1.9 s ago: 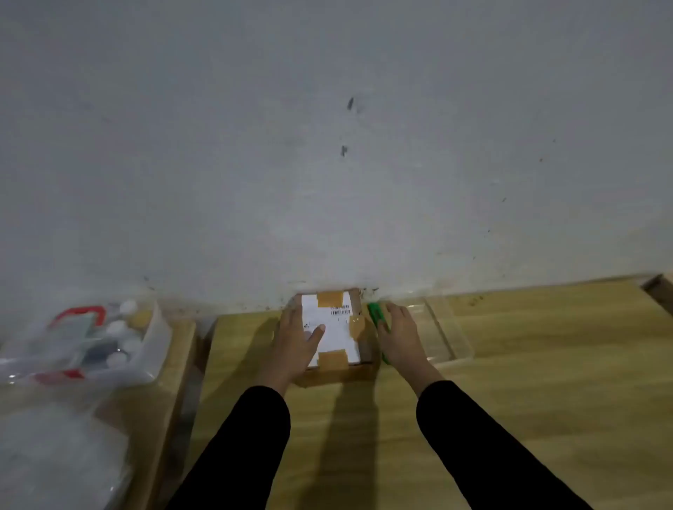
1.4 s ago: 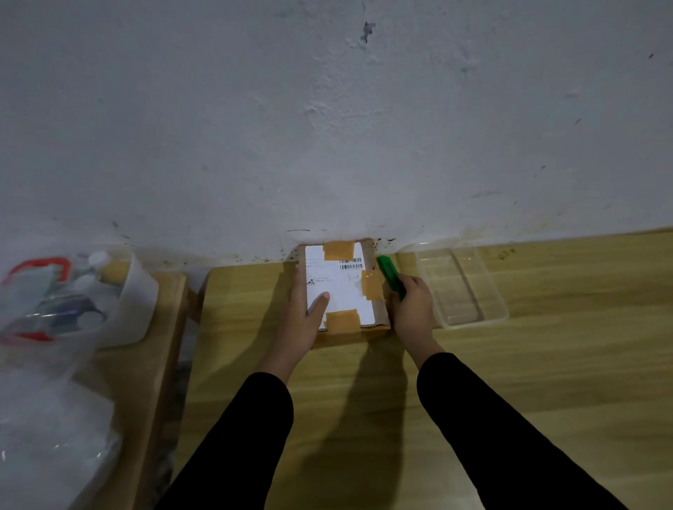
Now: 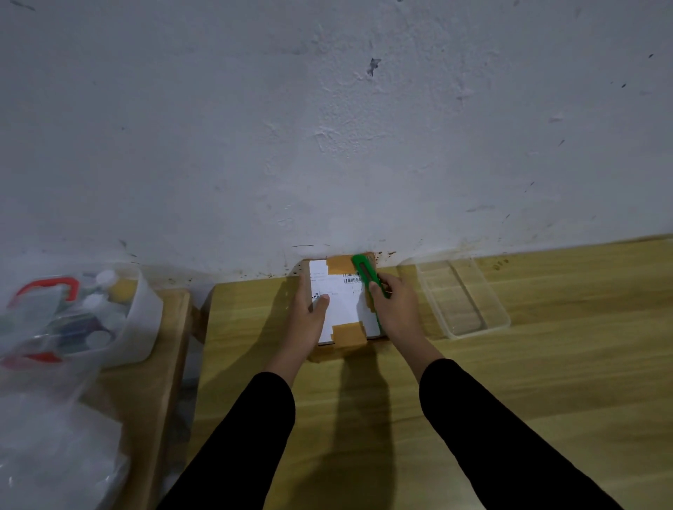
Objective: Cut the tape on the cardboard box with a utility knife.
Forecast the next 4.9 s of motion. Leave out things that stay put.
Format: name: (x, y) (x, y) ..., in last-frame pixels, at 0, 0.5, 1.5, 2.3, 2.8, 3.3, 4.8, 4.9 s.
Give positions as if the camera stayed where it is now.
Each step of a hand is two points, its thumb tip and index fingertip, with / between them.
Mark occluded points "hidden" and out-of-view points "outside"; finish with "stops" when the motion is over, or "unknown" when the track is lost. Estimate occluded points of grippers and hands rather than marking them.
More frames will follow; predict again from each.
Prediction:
cardboard box with white label: (342, 304) (350, 342) (370, 383) (350, 355) (351, 355) (358, 360) (374, 359) (374, 360)
green utility knife: (369, 276) (378, 314) (439, 343) (414, 323) (410, 324) (460, 357) (440, 353) (442, 358)
left hand: (326, 293)/(302, 270) (337, 336)/(310, 306) (350, 367)/(337, 331) (321, 348)/(296, 323) (319, 349)/(293, 326) (328, 360)/(297, 336) (368, 370)/(330, 335) (367, 369)/(329, 335)
right hand: (373, 281)/(377, 271) (381, 322)/(387, 306) (440, 361)/(446, 331) (426, 333)/(419, 312) (429, 333)/(412, 324) (478, 369)/(465, 344) (457, 367)/(443, 364) (462, 373)/(446, 368)

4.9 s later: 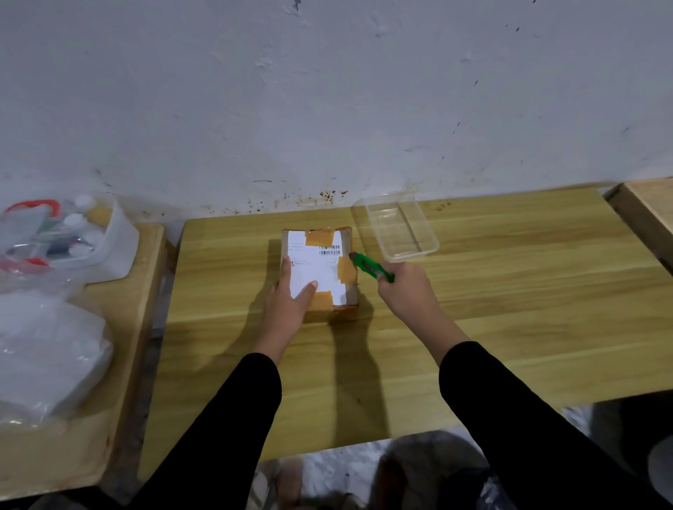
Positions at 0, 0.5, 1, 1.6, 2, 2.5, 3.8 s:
green utility knife: (371, 266) (374, 284) (369, 267) (364, 263) (369, 276) (382, 297) (379, 291)
right hand: (385, 276)/(375, 275) (390, 294)/(383, 292) (381, 277)/(376, 272) (378, 273)/(378, 270) (386, 290)/(384, 282) (398, 312)/(393, 300) (397, 303)/(391, 302)

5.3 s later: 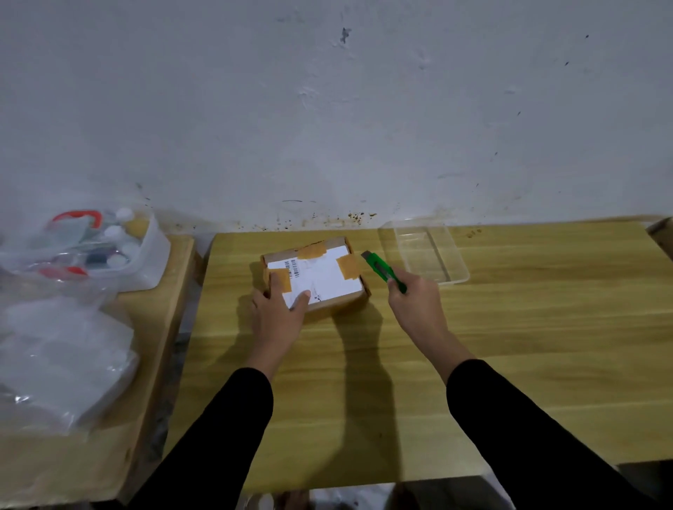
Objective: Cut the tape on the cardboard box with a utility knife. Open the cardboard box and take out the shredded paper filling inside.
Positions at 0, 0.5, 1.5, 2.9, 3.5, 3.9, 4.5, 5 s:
cardboard box with white label: (316, 277) (314, 278) (315, 280) (294, 266) (294, 265) (289, 262) (289, 311) (275, 322)
green utility knife: (384, 270) (368, 267) (377, 300) (368, 250) (361, 244) stops
left hand: (305, 288)/(271, 270) (304, 286)/(272, 264) (304, 287)/(272, 267) (256, 252)/(235, 245) (259, 250)/(238, 241) (275, 280)/(249, 269) (248, 332)/(224, 321) (225, 306)/(222, 296)
right hand: (393, 278)/(387, 268) (373, 275)/(373, 263) (389, 312)/(382, 292) (370, 259)/(373, 249) (366, 250)/(374, 248) (325, 238)/(321, 230) (312, 340)/(320, 324) (309, 349)/(307, 337)

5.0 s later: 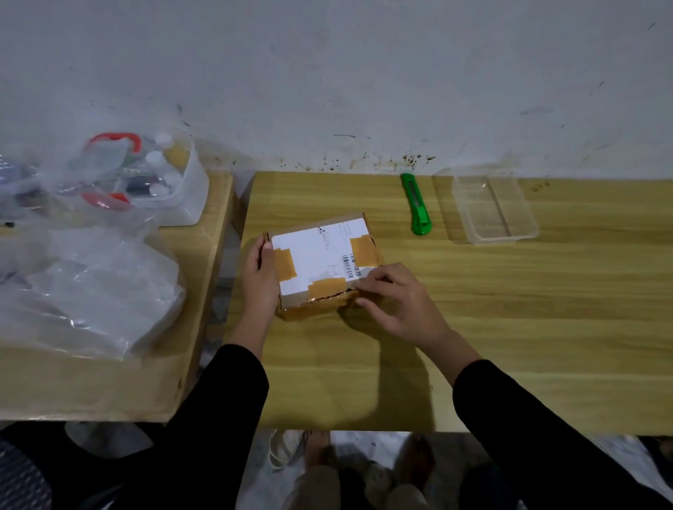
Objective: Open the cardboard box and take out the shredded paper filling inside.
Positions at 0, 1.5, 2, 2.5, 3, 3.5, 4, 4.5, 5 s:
cardboard box with white label: (322, 264) (381, 274) (382, 258) stops
shredded white paper filling: hidden (379, 290) (384, 290) (375, 295) (373, 298) (374, 295) (409, 265) (578, 318) (565, 325)
left hand: (269, 244)/(264, 235) (326, 255)/(325, 242) (380, 294)/(378, 244) (369, 325)/(369, 258) (372, 323)/(370, 270) (369, 316)/(366, 275) (402, 288)/(407, 233) (581, 340)/(591, 288) (581, 345)/(590, 289)
right hand: (360, 294)/(358, 281) (403, 233)/(427, 206) (398, 308)/(394, 254) (379, 318)/(376, 258) (368, 317)/(376, 271) (373, 314)/(377, 268) (414, 293)/(419, 238) (595, 343)/(600, 290) (585, 348)/(592, 292)

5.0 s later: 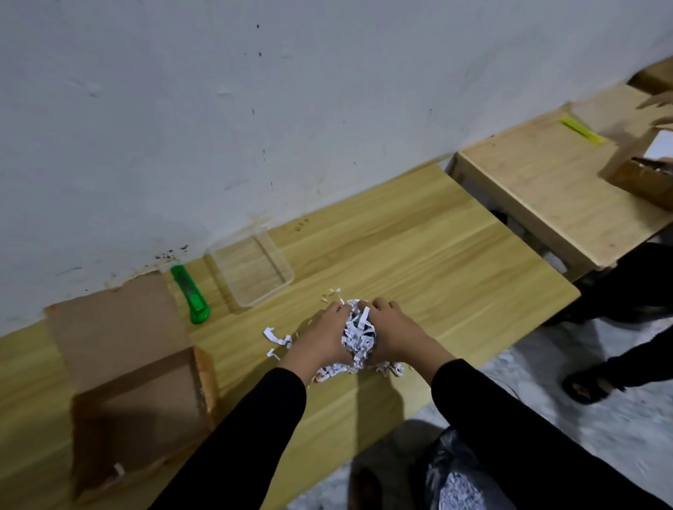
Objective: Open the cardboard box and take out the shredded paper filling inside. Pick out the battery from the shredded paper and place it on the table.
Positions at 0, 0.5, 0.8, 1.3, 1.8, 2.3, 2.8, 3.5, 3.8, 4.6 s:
cardboard box with white label: (135, 384) (135, 384) (135, 384) (135, 384) (152, 375) (146, 386) (153, 374) (159, 370) (158, 371) (144, 383)
left hand: (355, 360)/(351, 305) (359, 354)/(353, 304) (350, 331)/(345, 296) (119, 380)/(116, 372) (72, 410)/(93, 398) (66, 429)/(90, 415) (71, 415)/(97, 403) (76, 417)/(99, 405) (85, 410)/(92, 403) (334, 336)/(335, 314)
right hand: (360, 361)/(354, 307) (374, 352)/(368, 304) (365, 326)/(360, 294) (211, 374)/(199, 357) (165, 403)/(157, 381) (151, 426)/(146, 404) (162, 430)/(145, 415) (123, 457)/(119, 459) (132, 420)/(127, 422) (391, 328)/(385, 319)

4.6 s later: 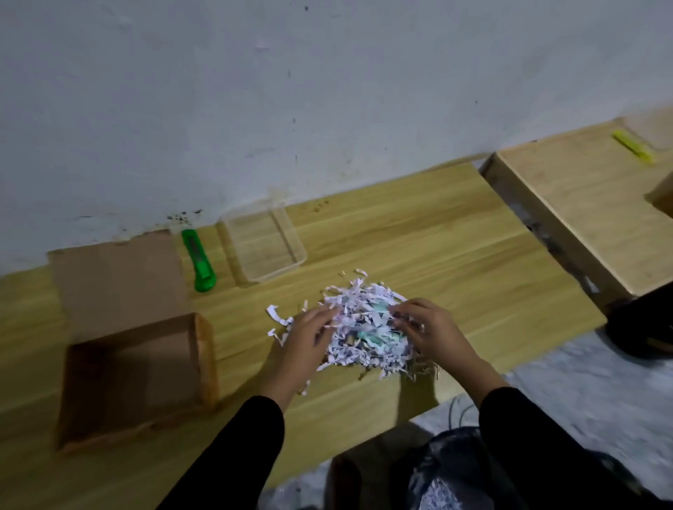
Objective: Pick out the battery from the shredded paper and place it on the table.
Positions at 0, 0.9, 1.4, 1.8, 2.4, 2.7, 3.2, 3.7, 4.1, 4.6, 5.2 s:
shredded white paper filling: (363, 328) (368, 328) (362, 329) (354, 323) (354, 323) (354, 323) (354, 323) (354, 323) (346, 322) (357, 325) (353, 318)
mint green battery pack on cardboard: hidden (390, 311) (390, 311) (382, 308) (408, 246) (356, 240) (338, 235) stops
left hand: (334, 324)/(338, 301) (342, 316)/(344, 294) (341, 331)/(342, 303) (339, 332)/(333, 299) (338, 329)/(331, 298) (336, 328)/(331, 301) (336, 326)/(330, 307) (336, 332)/(330, 300) (334, 332)/(330, 302) (335, 329)/(332, 302) (360, 362)/(354, 311)
right hand: (396, 325)/(391, 314) (425, 313)/(417, 299) (419, 324)/(413, 309) (374, 325)/(376, 293) (399, 264)/(403, 229) (350, 256)/(355, 227) (337, 251)/(342, 221) (370, 278)/(364, 270) (349, 273)/(341, 255) (399, 302)/(390, 295) (417, 337)/(410, 321)

